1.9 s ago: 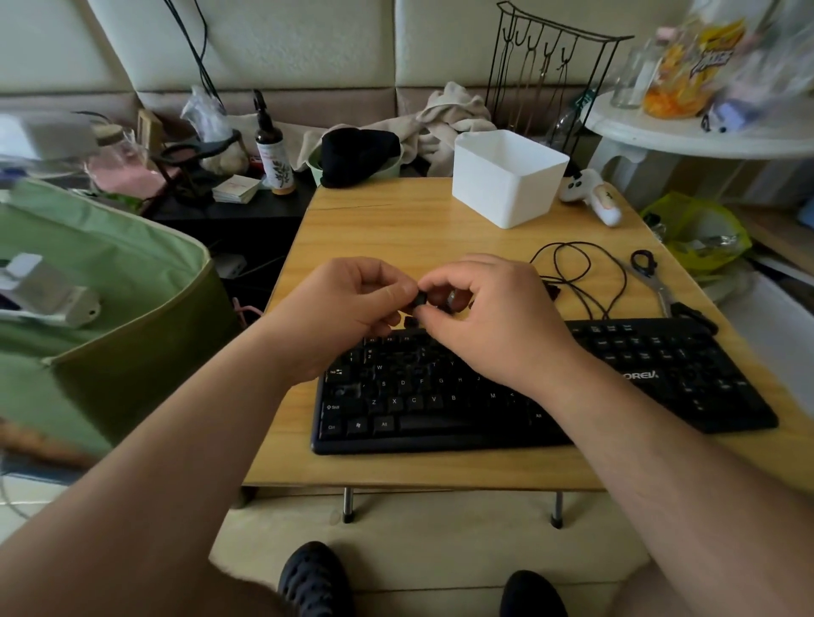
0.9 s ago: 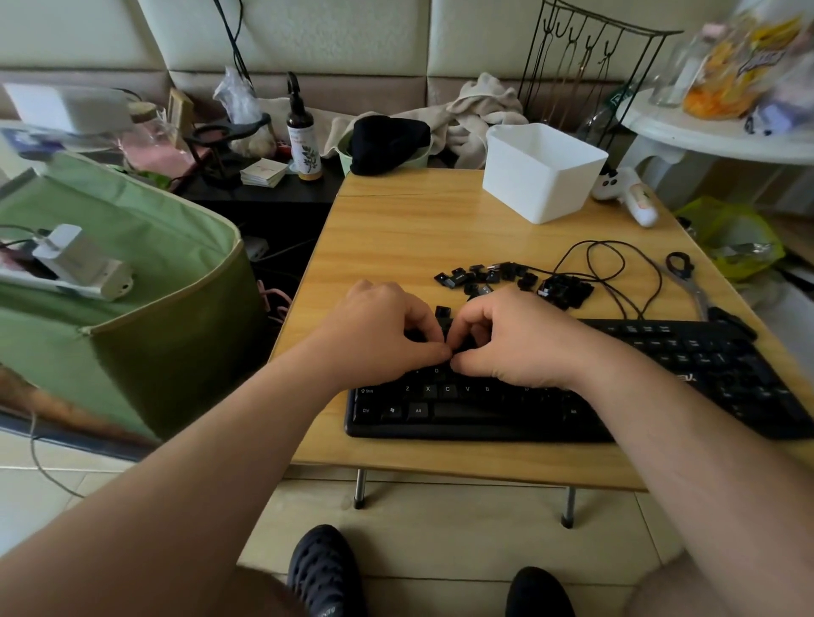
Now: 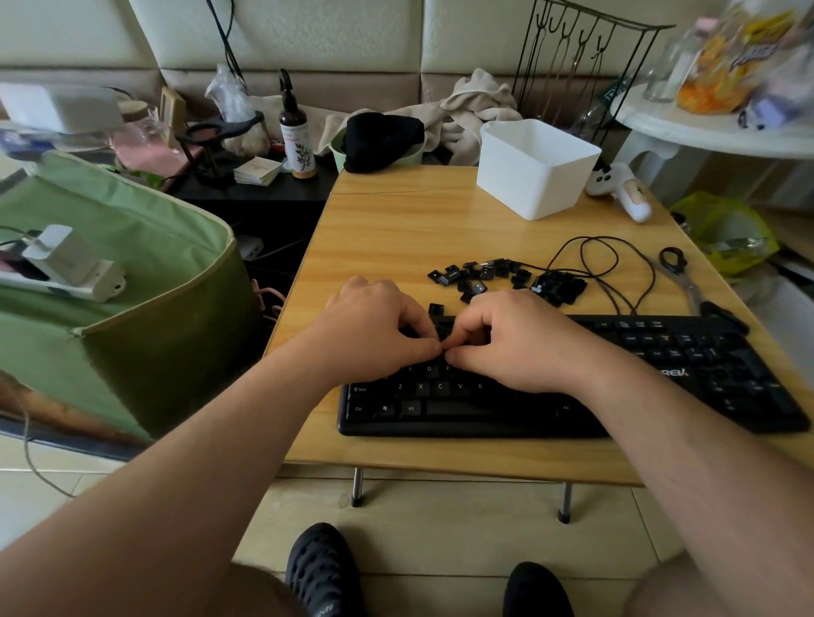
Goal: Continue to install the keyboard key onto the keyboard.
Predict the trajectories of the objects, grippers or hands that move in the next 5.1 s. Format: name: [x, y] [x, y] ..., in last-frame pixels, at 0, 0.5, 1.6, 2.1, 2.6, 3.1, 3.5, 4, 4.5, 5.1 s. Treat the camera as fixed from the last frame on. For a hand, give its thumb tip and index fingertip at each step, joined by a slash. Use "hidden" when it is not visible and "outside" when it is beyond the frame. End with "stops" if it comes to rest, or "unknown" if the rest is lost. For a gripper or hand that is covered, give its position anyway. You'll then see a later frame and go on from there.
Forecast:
small black keycap: [435, 309] [435, 309] [461, 278] [458, 280] [434, 290] [400, 306] [390, 353] stops
left hand: [443, 338]/[438, 344] [443, 326]/[437, 334] [453, 273]/[464, 270] [449, 282]/[457, 267] [429, 292]/[430, 288] [387, 301]/[392, 307] [377, 330]/[368, 312] [388, 344]/[374, 309] [388, 346]/[373, 306] [381, 352]/[375, 307]
right hand: [442, 354]/[446, 358] [454, 338]/[455, 348] [469, 292]/[466, 269] [469, 283]/[460, 267] [433, 302]/[428, 279] [401, 313]/[401, 302] [384, 356]/[389, 351] [387, 357]/[395, 361] [394, 356]/[396, 363] [381, 353]/[391, 354]

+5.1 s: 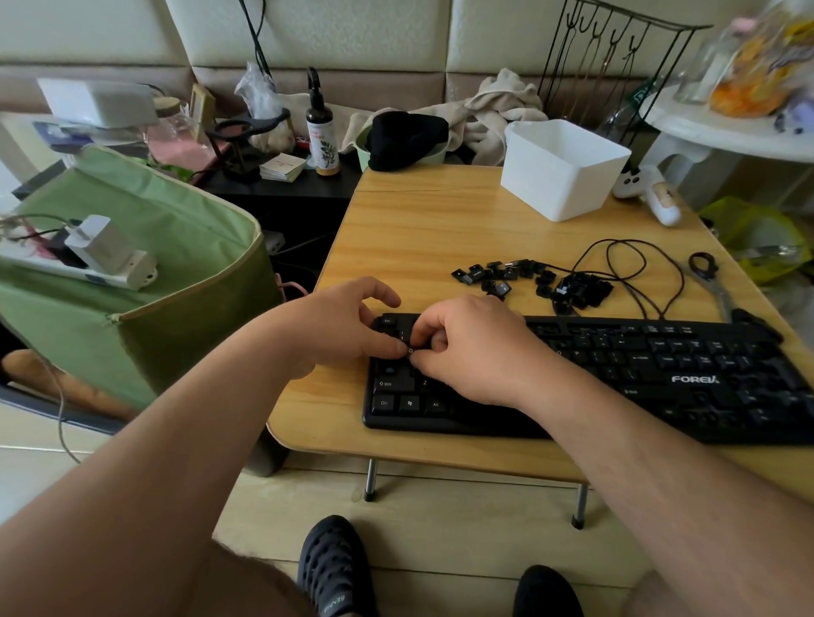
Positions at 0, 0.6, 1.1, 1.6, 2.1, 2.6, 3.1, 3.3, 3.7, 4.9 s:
small black keycap: hidden hidden hidden hidden hidden hidden [507, 282] [510, 248] [503, 254] [648, 375]
left hand: [405, 347]/[400, 304] [408, 344]/[401, 306] [409, 340]/[402, 305] [412, 340]/[403, 306] [419, 340]/[411, 299] [498, 291]/[490, 283] [496, 275]/[484, 285] [491, 247]/[503, 260] [482, 254]/[501, 268] [560, 360]/[573, 356]
right hand: [406, 349]/[416, 350] [411, 347]/[416, 341] [410, 344]/[410, 347] [410, 335]/[413, 349] [472, 294]/[470, 306] [523, 275]/[514, 280] [509, 285]/[502, 271] [502, 266]/[503, 230] [504, 267]/[505, 243] [646, 388]/[641, 369]

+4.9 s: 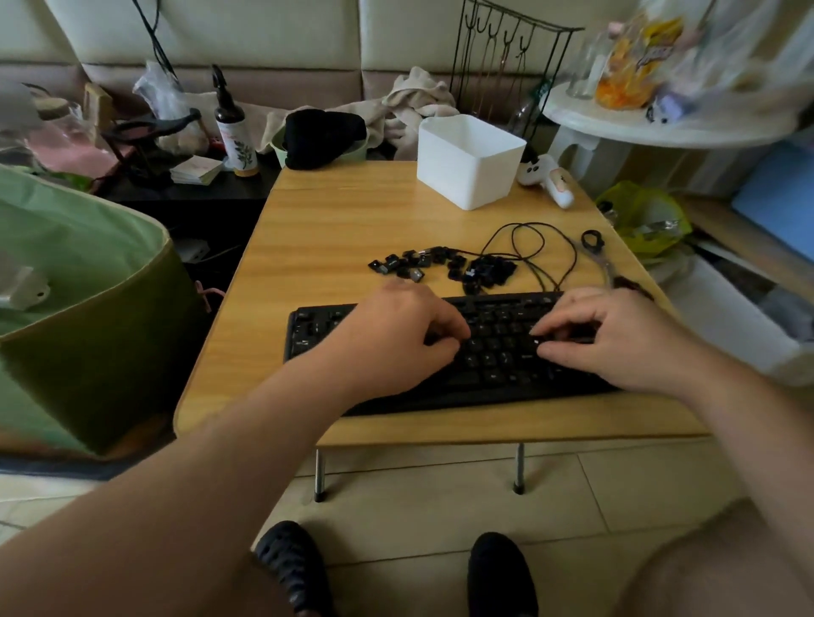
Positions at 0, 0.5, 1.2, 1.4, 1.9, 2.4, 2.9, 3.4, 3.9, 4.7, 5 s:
small black keycap: [538, 340] [517, 374] [521, 373] [521, 373] [576, 335] [541, 369] [538, 372] hidden hidden hidden hidden
small black keycap: hidden hidden hidden hidden hidden hidden hidden hidden [378, 264] [411, 261] [406, 256]
left hand: [460, 334]/[473, 329] [492, 334]/[505, 326] [533, 365]/[514, 345] [535, 367]/[517, 342] [505, 337]/[505, 320] [541, 357]/[533, 329] [546, 359]/[531, 319] [439, 277]/[457, 260] [382, 269]/[393, 250] [401, 258]/[415, 253] [391, 255]/[411, 252]
right hand: [537, 352]/[531, 335] [516, 383]/[508, 365] [514, 376]/[515, 374] [511, 377]/[519, 375] [578, 344]/[572, 326] [540, 379]/[532, 369] [537, 375]/[537, 378] [535, 359]/[545, 363] [479, 299]/[483, 304] [416, 275]/[410, 247] [409, 267]/[405, 240]

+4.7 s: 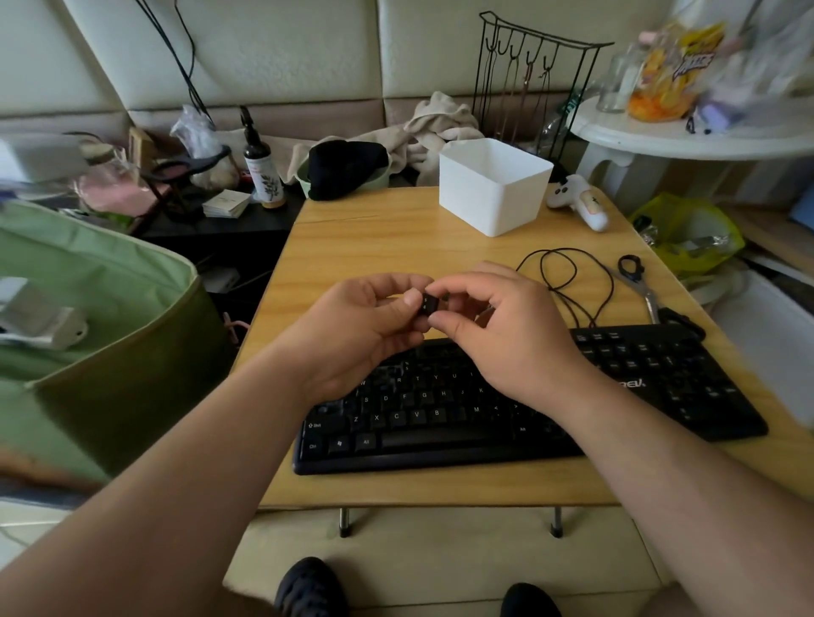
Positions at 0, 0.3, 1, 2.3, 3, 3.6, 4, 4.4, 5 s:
small black keycap: [427, 303] [422, 299] [390, 302] [387, 366] [388, 363] hidden hidden hidden hidden
left hand: [417, 300]/[432, 294] [407, 298]/[427, 294] [375, 298]/[386, 297] [389, 358]/[385, 327] [390, 359]/[389, 328] [383, 324]/[378, 313] [417, 302]/[409, 266] [417, 313]/[416, 262] [425, 330]/[409, 290]
right hand: [433, 318]/[426, 290] [425, 312]/[420, 284] [388, 311]/[389, 296] [384, 377]/[391, 370] [393, 361]/[389, 368] [420, 325]/[418, 331] [461, 297]/[455, 302] [445, 310]/[439, 295] [412, 304]/[403, 291]

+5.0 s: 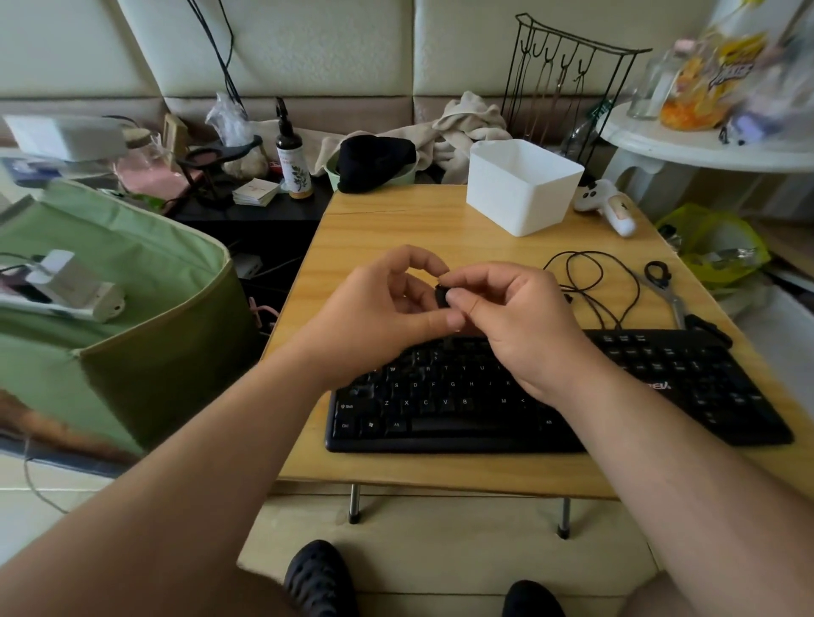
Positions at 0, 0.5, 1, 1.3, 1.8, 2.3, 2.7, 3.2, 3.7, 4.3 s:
wide black keycap: [443, 296] [351, 346] [342, 369] [352, 377] [356, 379] [343, 391] [345, 391] [346, 392] hidden hidden
left hand: [462, 319]/[446, 281] [344, 332]/[342, 345] [335, 361]/[338, 371] [343, 368]/[345, 382] [318, 365]/[317, 370] [340, 382]/[336, 379] [348, 383]/[339, 382] [348, 386]/[335, 388] [360, 383]/[340, 365] [455, 298]/[452, 281]
right hand: [448, 294]/[440, 281] [359, 356]/[357, 330] [338, 380]/[338, 358] [347, 383]/[338, 361] [359, 383]/[355, 370] [351, 383]/[347, 385] [357, 388]/[357, 397] [363, 394]/[355, 397] [417, 343]/[395, 347] [494, 293]/[483, 292]

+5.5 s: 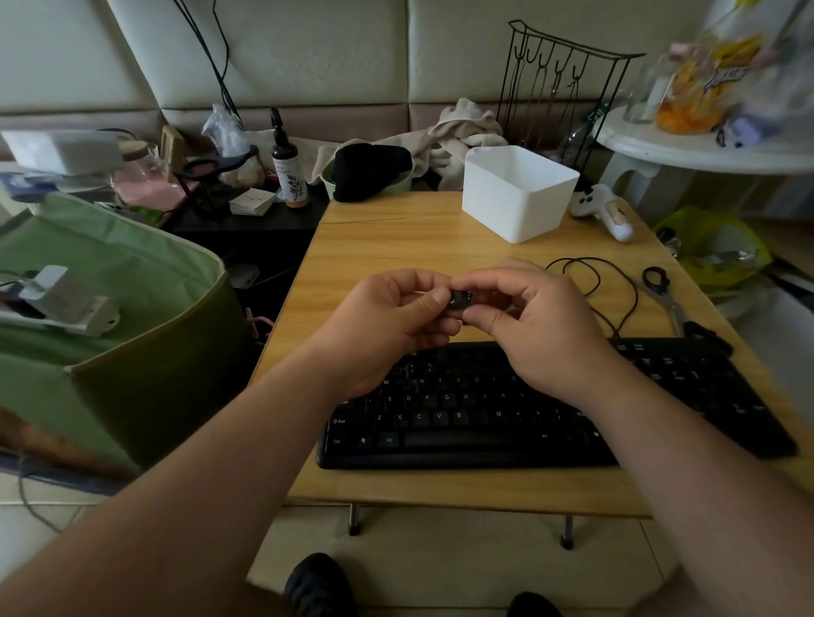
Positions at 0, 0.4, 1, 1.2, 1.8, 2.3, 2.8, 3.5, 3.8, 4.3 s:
small black keycap: [459, 300] [450, 304] [421, 327] [417, 341] [402, 382] [403, 382] [404, 381] hidden hidden hidden
left hand: [442, 299]/[453, 299] [434, 304]/[444, 306] [415, 328]/[421, 321] [409, 334]/[411, 317] [398, 372]/[400, 331] [405, 377]/[403, 326] [401, 383]/[405, 330] [412, 373]/[418, 326] [437, 317]/[446, 293] [442, 318]/[460, 305]
right hand: [459, 313]/[449, 282] [451, 315]/[446, 291] [422, 336]/[406, 319] [414, 352]/[408, 338] [402, 392]/[402, 383] [401, 385]/[405, 387] [405, 379]/[405, 387] [494, 310]/[489, 312] [491, 310]/[483, 296] [463, 319]/[452, 305]

